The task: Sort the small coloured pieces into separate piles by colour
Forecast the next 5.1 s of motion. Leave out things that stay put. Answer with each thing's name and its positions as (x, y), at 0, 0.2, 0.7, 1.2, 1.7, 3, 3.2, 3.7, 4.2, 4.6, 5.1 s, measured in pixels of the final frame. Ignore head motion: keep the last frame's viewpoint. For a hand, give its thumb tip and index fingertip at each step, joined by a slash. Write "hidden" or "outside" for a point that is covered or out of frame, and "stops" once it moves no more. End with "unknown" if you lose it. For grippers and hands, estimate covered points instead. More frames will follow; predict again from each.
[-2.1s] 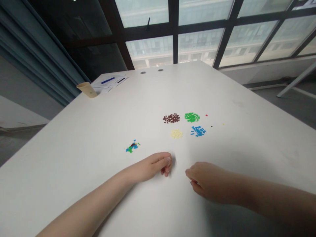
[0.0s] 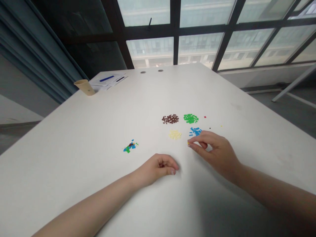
small yellow piece: (189, 144) (193, 135) (223, 125) stops
small blue piece: hidden hidden hidden hidden hidden (164, 150) (164, 152) (174, 171) (177, 172) (187, 147) (203, 135)
left hand: (176, 172)/(177, 171) (176, 172)/(178, 171) (177, 172)/(177, 172) (177, 171)/(177, 173) (131, 140)/(134, 140) (164, 150)/(163, 150) (164, 153)/(164, 151) (175, 172)/(174, 166) (177, 174)/(173, 168) (179, 179)/(178, 175) (180, 181)/(178, 178)
right hand: (191, 143)/(188, 145) (197, 134)/(195, 135) (224, 125)/(225, 126) unknown

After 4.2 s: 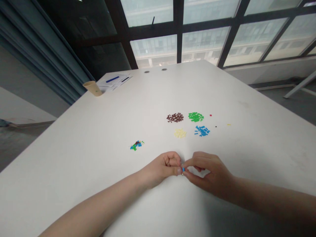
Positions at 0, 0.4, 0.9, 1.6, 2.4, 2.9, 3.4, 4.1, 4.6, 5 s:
small blue piece: (183, 170) (192, 146) (209, 133) (210, 133) (210, 133) (210, 133) (209, 133) hidden hidden hidden
small brown piece: hidden hidden hidden hidden hidden hidden hidden hidden (163, 141) (181, 158)
left hand: (183, 172)/(179, 166) (186, 177)/(185, 174) (187, 179)/(185, 176) (186, 178)/(186, 176) (185, 178)/(186, 175) (185, 175)/(187, 175) (180, 168)/(182, 169) (135, 145)/(139, 144) (161, 144)/(164, 144) (181, 162)/(182, 157)
right hand: (187, 171)/(184, 170) (197, 147)/(195, 147) (210, 134)/(211, 135) (212, 132)/(213, 135) (213, 132)/(215, 135) (212, 131)/(214, 135) (215, 132)/(215, 135) (204, 193)/(207, 189) (203, 194)/(206, 189) (201, 194)/(204, 187)

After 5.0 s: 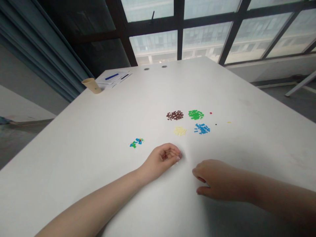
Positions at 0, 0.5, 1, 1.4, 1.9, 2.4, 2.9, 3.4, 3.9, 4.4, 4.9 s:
small brown piece: (180, 155) (182, 156) (182, 157) (186, 150) (182, 116) (173, 111) (171, 112) hidden hidden hidden hidden
left hand: (181, 159)/(181, 154) (181, 159)/(181, 157) (182, 160)/(180, 157) (177, 159)/(179, 162) (179, 166)/(181, 168) (180, 169)/(181, 169) (180, 168)/(182, 168) (132, 139)/(138, 138) (135, 140)/(138, 142) (135, 142)/(137, 145) (167, 151)/(167, 148)
right hand: (200, 190)/(203, 184) (193, 176)/(199, 174) (188, 160)/(184, 159) (191, 153)/(187, 151) (184, 119)/(184, 118) (174, 111)/(175, 110) (175, 106)/(174, 108) (190, 178)/(193, 184) (189, 177)/(193, 182) stops

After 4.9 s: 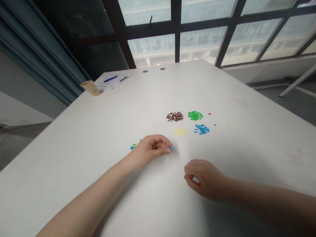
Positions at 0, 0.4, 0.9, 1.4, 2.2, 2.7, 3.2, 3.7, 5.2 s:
small blue square piece: (169, 149) (182, 161) (184, 164) (186, 161) (207, 135) stops
small blue piece: hidden hidden hidden hidden hidden hidden hidden (176, 153) (191, 155)
left hand: (169, 151)/(169, 149) (183, 167)/(180, 160) (184, 171)/(180, 163) (186, 172)/(183, 164) (190, 174)/(186, 175) (145, 140)/(150, 141) (139, 142)/(140, 143) (174, 151)/(173, 151) (188, 174)/(187, 169)
right hand: (190, 177)/(194, 181) (190, 178)/(193, 181) (191, 168)/(191, 169) (191, 163)/(190, 163) (209, 135)/(209, 137) (196, 174)/(206, 179) (196, 177)/(204, 181) (195, 176)/(203, 180) (195, 155)/(192, 154)

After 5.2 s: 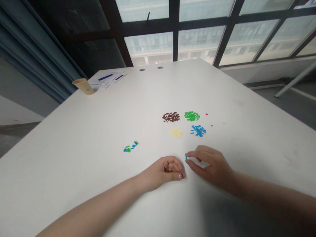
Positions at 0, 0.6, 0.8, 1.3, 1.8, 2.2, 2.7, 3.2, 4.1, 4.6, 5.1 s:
small blue piece: (186, 158) (205, 135) (205, 135) (204, 134) (204, 134) (204, 134) hidden hidden hidden hidden hidden
left hand: (183, 178)/(182, 173) (183, 184)/(182, 175) (183, 184)/(182, 175) (184, 180)/(182, 175) (184, 180)/(182, 175) (184, 180)/(182, 176) (158, 163)/(161, 165) (133, 142)/(136, 143) (136, 140)/(135, 144) (134, 139)/(134, 143) (172, 161)/(174, 160)
right hand: (191, 158)/(187, 157) (207, 134)/(205, 136) (207, 135)/(206, 136) (211, 136)/(206, 137) (214, 138)/(205, 137) (212, 139)/(206, 138) (205, 149)/(206, 155) (197, 158)/(199, 162) stops

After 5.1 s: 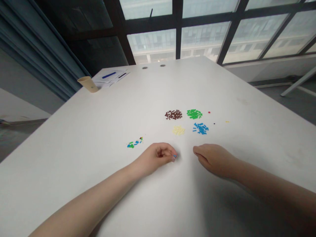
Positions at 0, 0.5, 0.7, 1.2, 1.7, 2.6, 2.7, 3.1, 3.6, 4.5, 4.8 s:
small blue piece: (175, 156) (179, 159) (180, 159) (184, 167) (192, 148) (208, 131) stops
left hand: (175, 157)/(176, 156) (179, 160)/(179, 156) (179, 161)/(177, 153) (184, 167)/(180, 158) (185, 169)/(182, 159) (169, 147)/(171, 147) (154, 137)/(157, 136) (139, 136)/(139, 137) (139, 137)/(139, 138) (138, 136)/(139, 138) (134, 136)/(138, 135)
right hand: (199, 155)/(200, 159) (199, 155)/(201, 159) (199, 155)/(201, 159) (189, 172)/(182, 168) (196, 149)/(193, 148) (210, 130)/(209, 132) (211, 131)/(208, 132) (217, 135)/(209, 132) (217, 135)/(209, 131) (215, 137)/(210, 135) (209, 147)/(211, 153)

